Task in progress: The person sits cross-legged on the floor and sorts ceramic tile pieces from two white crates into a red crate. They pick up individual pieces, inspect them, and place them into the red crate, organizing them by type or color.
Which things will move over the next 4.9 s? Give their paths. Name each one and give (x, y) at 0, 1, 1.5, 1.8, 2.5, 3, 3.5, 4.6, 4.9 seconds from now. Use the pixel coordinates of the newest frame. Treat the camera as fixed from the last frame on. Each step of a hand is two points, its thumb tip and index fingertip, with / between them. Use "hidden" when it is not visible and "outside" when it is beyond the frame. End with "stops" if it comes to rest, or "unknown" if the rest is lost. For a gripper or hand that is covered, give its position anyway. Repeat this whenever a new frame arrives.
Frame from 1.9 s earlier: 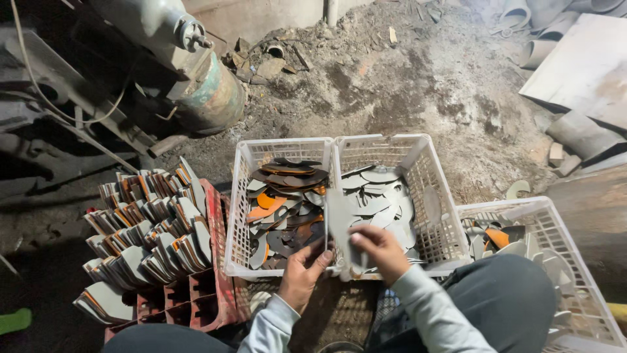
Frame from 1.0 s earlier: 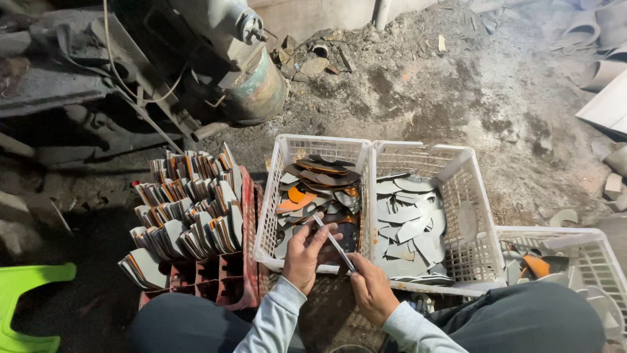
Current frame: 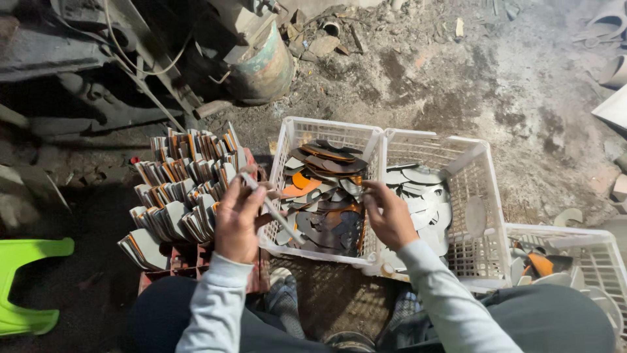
grey curved tile pieces: (272, 209) (271, 219) (273, 223) (303, 230) (335, 255) (324, 234) (321, 246) (160, 231) (147, 236)
dark orange-edged curved tile piece: hidden (325, 223) (330, 208) (360, 223) (348, 243) (328, 236) (324, 247) (151, 232) (140, 238)
left hand: (264, 193)/(262, 170) (266, 197)/(263, 183) (277, 202)/(270, 190) (297, 203)/(290, 196) (329, 225)/(327, 214) (310, 213)/(314, 201) (304, 216)/(314, 206) (154, 230)/(139, 213) (141, 238)/(127, 227)
right hand: (363, 199)/(359, 186) (316, 249)/(314, 242) (333, 215)/(334, 207) (360, 228)/(362, 214) (353, 244)/(347, 231) (339, 263)/(333, 233) (328, 291)/(324, 243) (324, 277)/(318, 242) (322, 280)/(313, 256)

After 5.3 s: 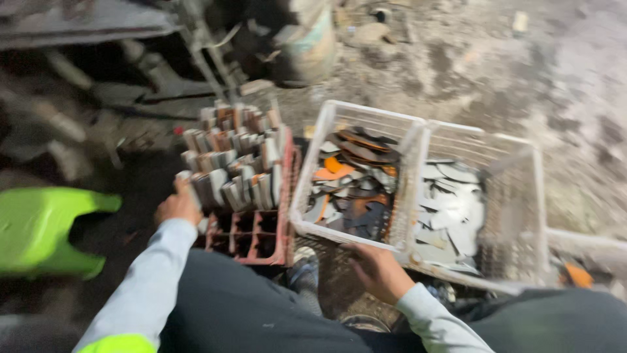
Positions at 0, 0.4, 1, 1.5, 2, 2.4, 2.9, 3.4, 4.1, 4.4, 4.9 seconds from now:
grey curved tile pieces: (190, 194) (207, 185) (197, 204) stops
grey curved tile piece: hidden hidden (456, 201) (453, 201) (427, 206) (388, 212) (382, 228) (392, 208) (347, 218) (326, 183) (320, 196)
grey curved tile piece: hidden hidden hidden (455, 202) (435, 195) (447, 186) (423, 203) (409, 206) (350, 220) (329, 184) (321, 197)
left hand: (193, 210)/(177, 185) (216, 183)/(193, 168) (322, 255)/(319, 240) (332, 255)/(330, 238) (403, 236)/(405, 220) (362, 212)/(370, 213) (354, 208)/(361, 206) (375, 218)/(376, 212) (339, 197)/(339, 185) (314, 164)/(316, 148) (325, 179)/(323, 162)
right hand: (350, 262)/(342, 245) (445, 190)/(443, 178) (446, 218)/(436, 200) (442, 208)/(452, 206) (451, 192)/(436, 186) (451, 195)/(448, 184) (426, 211)/(427, 184) (416, 205)/(413, 209) (353, 241)/(351, 214) (349, 210)/(344, 182) (361, 205)/(349, 199)

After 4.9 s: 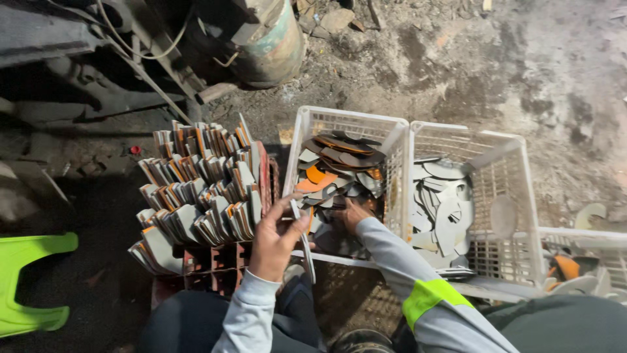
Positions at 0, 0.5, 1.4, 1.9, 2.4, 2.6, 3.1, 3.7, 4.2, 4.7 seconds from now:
grey curved tile piece: (303, 240) (302, 241) (354, 257) (352, 264) (344, 253) (343, 251) (327, 260) (315, 273) (175, 238) (167, 239)
grey curved tile piece: (305, 240) (304, 241) (357, 257) (355, 265) (346, 252) (345, 250) (331, 258) (318, 272) (177, 238) (170, 239)
orange-brown curved tile piece: hidden (353, 214) (374, 256) (377, 259) (350, 251) (345, 251) (327, 258) (313, 273) (170, 236) (163, 238)
left hand: (306, 219)/(302, 196) (307, 223)/(304, 200) (343, 229)/(346, 225) (329, 226)/(340, 226) (329, 233)/(336, 225) (339, 241)/(335, 226) (312, 237)/(316, 224) (306, 247)/(296, 228) (179, 241)/(158, 221) (169, 240)/(152, 223)
right hand: (346, 216)/(333, 210) (351, 223)/(347, 221) (380, 260)/(372, 245) (384, 266)/(381, 258) (365, 272)/(356, 246) (358, 273)/(351, 247) (342, 293)/(331, 258) (336, 325)/(321, 282) (340, 298)/(336, 265) (337, 295)/(330, 278)

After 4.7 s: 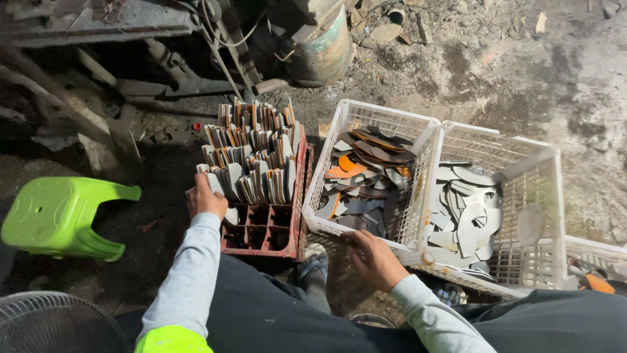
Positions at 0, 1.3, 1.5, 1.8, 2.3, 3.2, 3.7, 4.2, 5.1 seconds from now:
grey curved tile piece: (215, 190) (224, 206) stops
grey curved tile piece: (217, 190) (226, 205) stops
grey curved tile pieces: hidden (472, 207) (476, 208) (473, 213) (441, 195) (392, 214) (379, 215) (367, 227) (341, 206)
left hand: (215, 193)/(204, 176) (315, 211)/(309, 193) (326, 217)/(322, 199) (332, 218)/(330, 202) (406, 238)/(416, 203) (369, 209)/(378, 217) (366, 201)/(373, 198) (355, 196)/(363, 194) (334, 177)/(337, 175)
right hand: (350, 251)/(345, 235) (451, 220)/(479, 216) (456, 226)/(483, 217) (463, 218)/(472, 215) (440, 204)/(441, 199) (418, 231)/(422, 223) (390, 243)/(388, 222) (377, 247)/(371, 218) (373, 206)/(376, 196)

